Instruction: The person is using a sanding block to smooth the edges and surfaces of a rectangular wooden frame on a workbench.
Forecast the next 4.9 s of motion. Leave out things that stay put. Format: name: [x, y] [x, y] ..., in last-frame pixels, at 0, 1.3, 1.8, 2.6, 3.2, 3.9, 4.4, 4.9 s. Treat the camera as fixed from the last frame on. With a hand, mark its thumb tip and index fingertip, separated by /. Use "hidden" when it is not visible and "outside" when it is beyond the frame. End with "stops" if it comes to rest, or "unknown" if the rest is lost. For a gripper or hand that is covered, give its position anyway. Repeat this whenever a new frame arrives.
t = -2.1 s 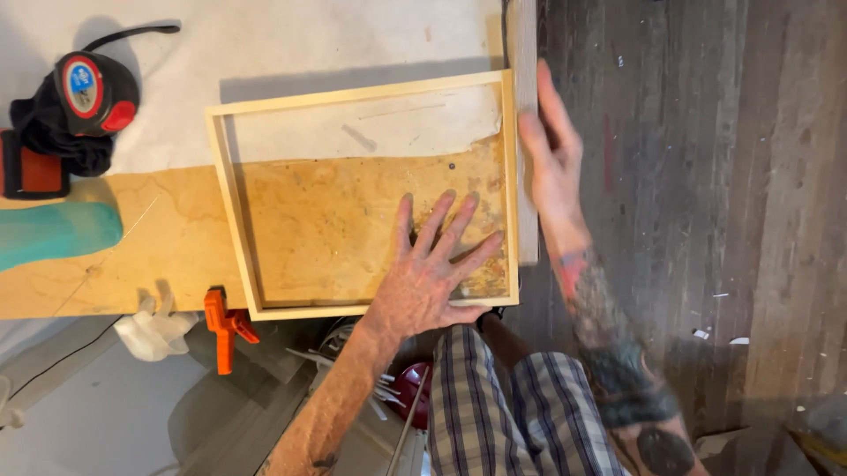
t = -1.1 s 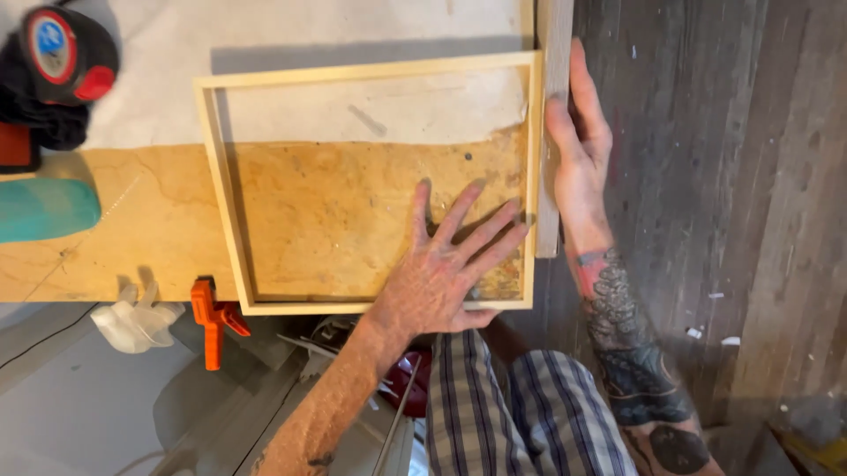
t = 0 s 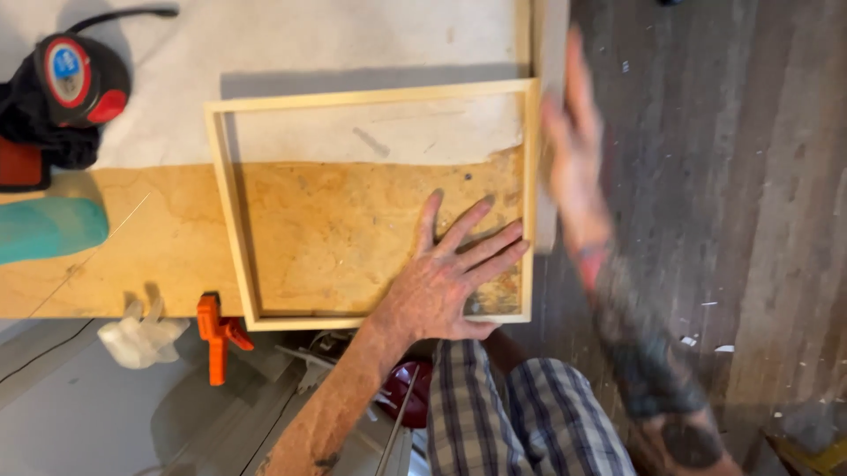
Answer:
long gray sanding block: [552, 116] [539, 258] [542, 329] [547, 250] [547, 252] [546, 218] [540, 269] [538, 242]
rectangular wooden frame: [380, 208] [408, 201] [388, 202] [379, 201] [383, 204] [376, 205] stops
right hand: [548, 108]/[574, 53] [537, 254]/[551, 206] [540, 330]/[556, 282] [547, 265]/[565, 221] [545, 242]/[566, 197] [544, 200]/[564, 153] [534, 253]/[555, 211] [527, 252]/[537, 212]

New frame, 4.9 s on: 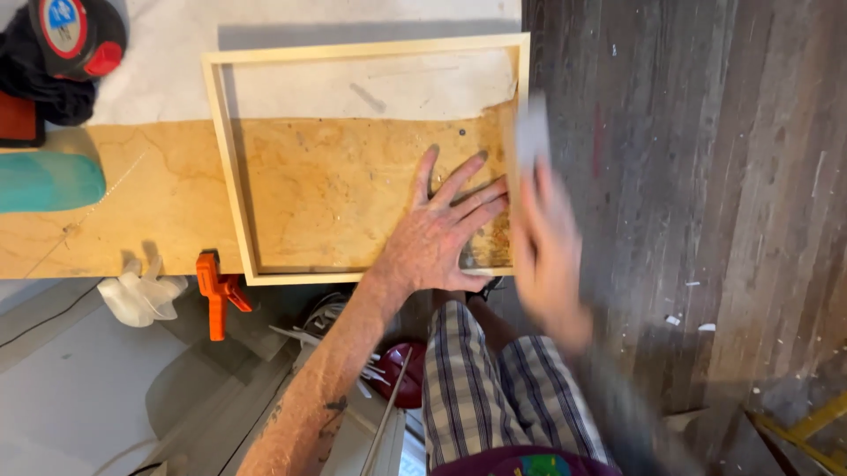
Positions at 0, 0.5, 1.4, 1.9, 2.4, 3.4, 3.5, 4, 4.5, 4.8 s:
long gray sanding block: [532, 198] [530, 154] [572, 355] [580, 359] [609, 351] [591, 304] [589, 279] [541, 222] [542, 156] [543, 203]
rectangular wooden frame: [372, 161] [371, 162] [384, 153] [394, 165] [391, 168] [427, 159] [427, 159] [384, 164] [378, 165] [380, 171]
left hand: [492, 283]/[506, 199] [493, 284]/[507, 195] [504, 292]/[516, 195] [517, 163]/[524, 78] [478, 309]/[531, 298] [530, 117]/[503, 18] [547, 139]/[548, 4] [513, 286]/[520, 200] [503, 291]/[524, 200] [507, 292]/[524, 201]
right hand: [520, 210]/[531, 168] [522, 169]/[527, 121] [559, 375]/[549, 351] [570, 378]/[569, 348] [599, 373]/[607, 343] [586, 325]/[591, 292] [586, 300]/[595, 263] [539, 207]/[552, 163] [544, 152]/[562, 111] [543, 182]/[560, 142]

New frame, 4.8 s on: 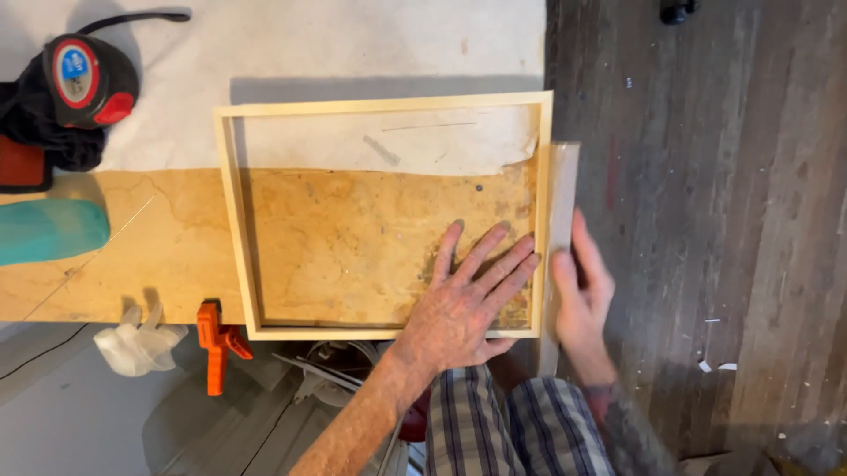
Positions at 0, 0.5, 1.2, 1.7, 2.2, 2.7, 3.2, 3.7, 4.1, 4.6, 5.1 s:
long gray sanding block: [559, 258] [570, 125] [650, 178] [700, 318] [559, 297] [553, 296] [557, 296] [557, 250] [559, 235] [552, 336] [556, 226]
rectangular wooden frame: [389, 217] [389, 212] [386, 216] [435, 175] [420, 152] [422, 169] [414, 151] [418, 172] [420, 170] [417, 165] [414, 160]
left hand: [518, 346]/[538, 254] [514, 344]/[539, 254] [542, 248]/[520, 210] [454, 358]/[487, 331] [404, 329]/[422, 318] [507, 330]/[522, 286] [506, 318]/[527, 268] [500, 321]/[543, 260] [501, 323]/[541, 257] [498, 325]/[541, 258] [506, 341]/[539, 259]
right hand: [559, 236]/[578, 195] [564, 144]/[586, 102] [668, 162]/[686, 124] [720, 312]/[733, 270] [576, 292]/[588, 256] [556, 293]/[576, 254] [560, 294]/[579, 256] [556, 267]/[575, 224] [556, 257]/[576, 214] [547, 309]/[568, 268] [556, 220]/[575, 180]

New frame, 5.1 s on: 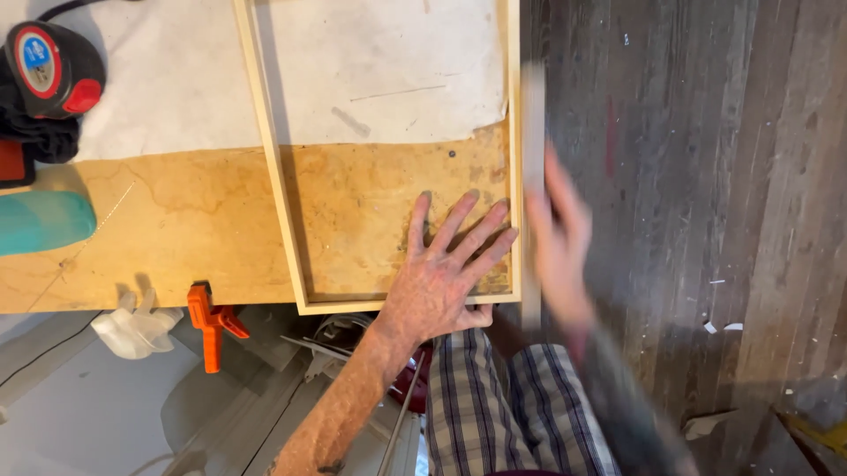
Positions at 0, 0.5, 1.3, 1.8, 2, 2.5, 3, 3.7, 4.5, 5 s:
long gray sanding block: [532, 196] [535, 36] [530, 65] [526, 213] [528, 103] [532, 227] [521, 83] [524, 139] [522, 183] [538, 68]
left hand: [492, 312]/[517, 230] [497, 325]/[520, 233] [483, 302]/[507, 230] [482, 298]/[500, 230] [481, 297]/[500, 229] [483, 298]/[499, 230] [492, 306]/[498, 221] [480, 292]/[481, 227] [477, 292]/[467, 230] [478, 290]/[467, 231]
right hand: [532, 190]/[549, 148] [534, 24]/outside [516, 123]/[516, 63] [509, 211]/[498, 165] [509, 138]/[497, 87] [512, 226]/[501, 182] [508, 136]/[496, 84] [505, 164]/[493, 119] [510, 207]/[497, 168] [519, 114]/[502, 62]

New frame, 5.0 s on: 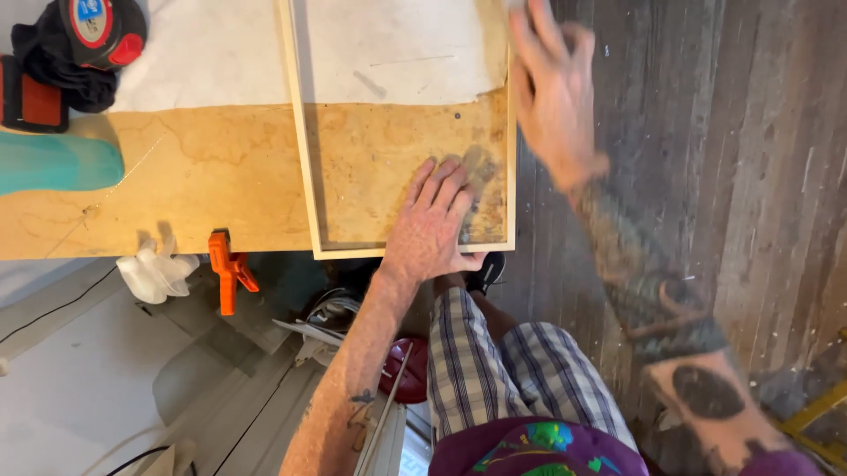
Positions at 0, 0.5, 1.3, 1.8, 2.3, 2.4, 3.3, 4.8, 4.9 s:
long gray sanding block: [536, 46] [532, 30] [522, 156] [525, 61] [526, 115] [526, 180] [527, 13] [535, 16] [534, 8]
rectangular wooden frame: [405, 100] [400, 108] [401, 118] [407, 117] [403, 122] [406, 125] [410, 116] [412, 129] [410, 128]
left hand: [476, 250]/[470, 192] [479, 262]/[471, 189] [477, 260]/[479, 187] [481, 259]/[478, 186] [478, 260]/[481, 185] [481, 259]/[486, 185] [488, 267]/[509, 167] [490, 282]/[518, 167] [489, 284]/[515, 170]
right hand: [518, 88]/[506, 39] [514, 73]/[508, 26] [501, 152]/[497, 103] [502, 93]/[499, 42] [504, 119]/[502, 69] [504, 174]/[499, 128] [533, 10]/outside [536, 8]/outside outside

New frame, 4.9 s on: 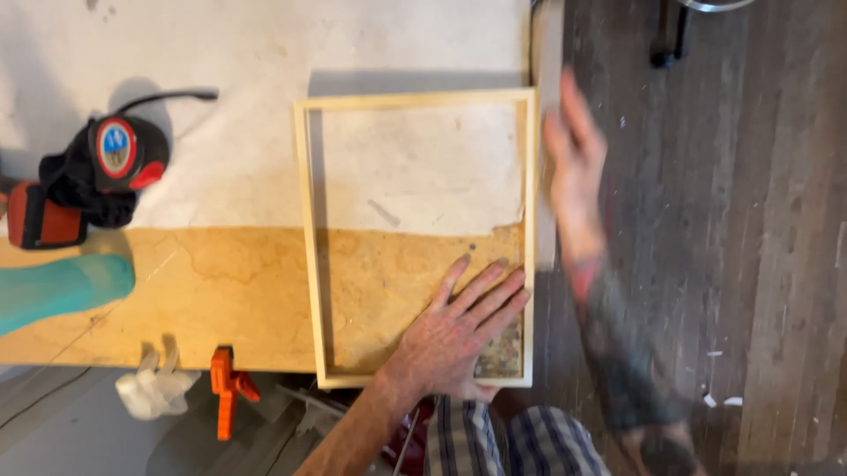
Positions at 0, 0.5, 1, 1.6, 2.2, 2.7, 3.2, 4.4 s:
long gray sanding block: [548, 135] [546, 189] [539, 150] [531, 280] [538, 396] [540, 334] [545, 234] [537, 263]
left hand: [499, 404]/[528, 293] [499, 403]/[528, 293] [496, 404]/[524, 295] [494, 384]/[513, 286] [499, 389]/[515, 281] [500, 387]/[524, 280] [500, 386]/[522, 281] [493, 390]/[516, 286]
right hand: [549, 124]/[567, 88] [546, 164]/[562, 128] [542, 147]/[557, 110] [533, 276]/[547, 234] [534, 370]/[549, 329] [540, 328]/[556, 287] [539, 242]/[562, 202] [526, 258]/[540, 220]

